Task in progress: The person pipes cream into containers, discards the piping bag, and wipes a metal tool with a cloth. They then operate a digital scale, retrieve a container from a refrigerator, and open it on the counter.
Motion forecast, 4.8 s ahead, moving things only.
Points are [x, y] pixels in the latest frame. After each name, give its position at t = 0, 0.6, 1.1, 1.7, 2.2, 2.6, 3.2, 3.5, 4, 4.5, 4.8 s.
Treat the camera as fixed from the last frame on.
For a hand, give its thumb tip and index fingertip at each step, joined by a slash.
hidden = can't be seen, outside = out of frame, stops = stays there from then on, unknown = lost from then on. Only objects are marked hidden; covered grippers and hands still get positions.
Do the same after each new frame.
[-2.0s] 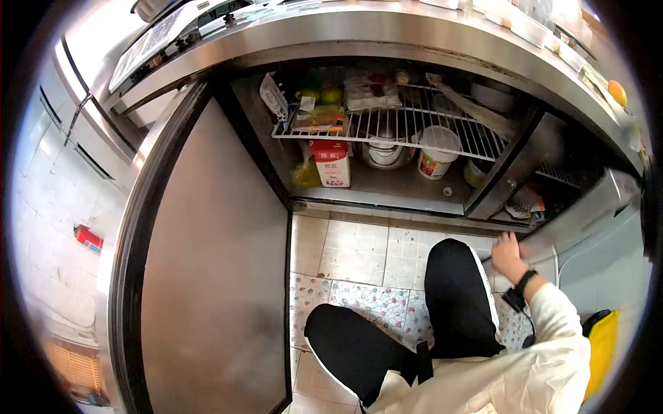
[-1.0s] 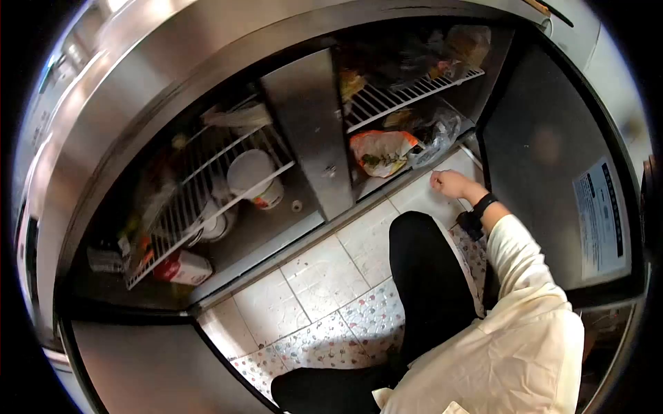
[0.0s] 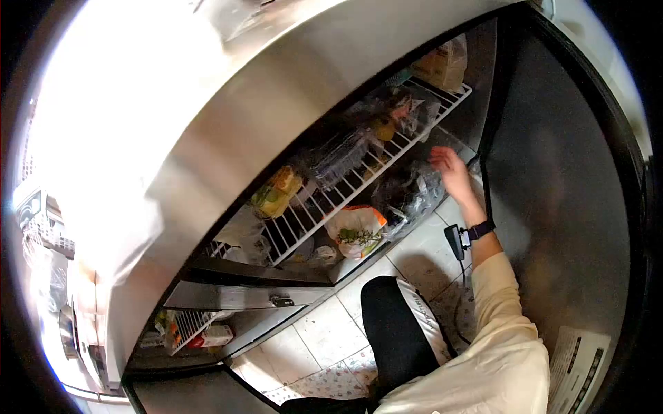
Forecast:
black plastic tub with blue label: hidden hidden hidden hidden hidden [365, 221] [303, 375] outside hidden hidden hidden
plain steel fridge door: [197, 395] [197, 395] [197, 395] [197, 395] [197, 395] [197, 395] [197, 395] [197, 395] outside [175, 375] [175, 375]
right hand: [434, 153]/[428, 144] [395, 123]/[389, 122] [370, 137]/[363, 136] [360, 146]/[354, 144] [372, 165]/[363, 162] [386, 208]/[384, 218] [403, 271]/[405, 273] outside/[245, 410] unknown

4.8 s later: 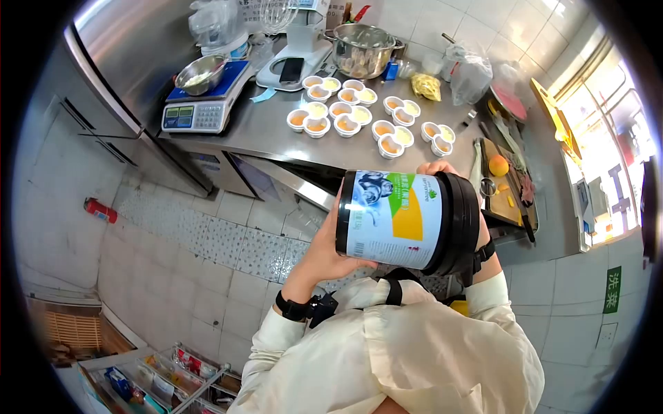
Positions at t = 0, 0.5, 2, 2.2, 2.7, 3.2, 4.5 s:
black plastic tub with blue label: [399, 220] [401, 182] [256, 114] [256, 116] [257, 120] [252, 117] [245, 105]
round black lid: [462, 225] [440, 182] [254, 111] [254, 106] [257, 114] [252, 114] [257, 56]
left hand: [375, 266]/[348, 189] [394, 220]/[358, 169] [229, 125]/[235, 123] [228, 119]/[234, 118] [231, 118]/[238, 119] [226, 113]/[233, 116] [217, 117]/[228, 120]
right hand: [460, 180]/[433, 172] [455, 148]/[428, 142] [269, 99]/[272, 83] [249, 92]/[240, 79] [249, 100]/[243, 99] [246, 100]/[240, 97] [265, 45]/[257, 35]

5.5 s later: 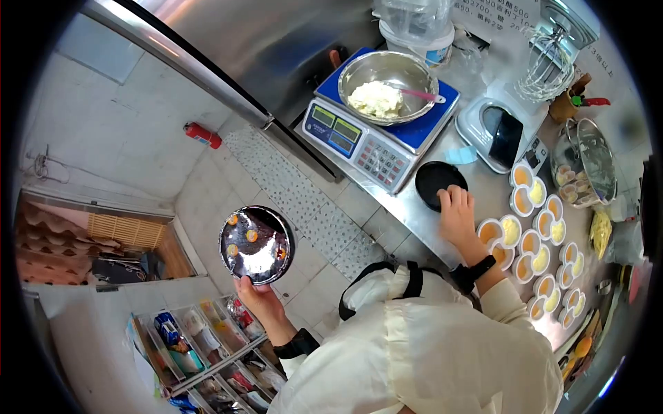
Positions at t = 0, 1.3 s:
black plastic tub with blue label: [257, 244] [278, 69]
left hand: [243, 274]/[238, 256] [252, 75]/[240, 78]

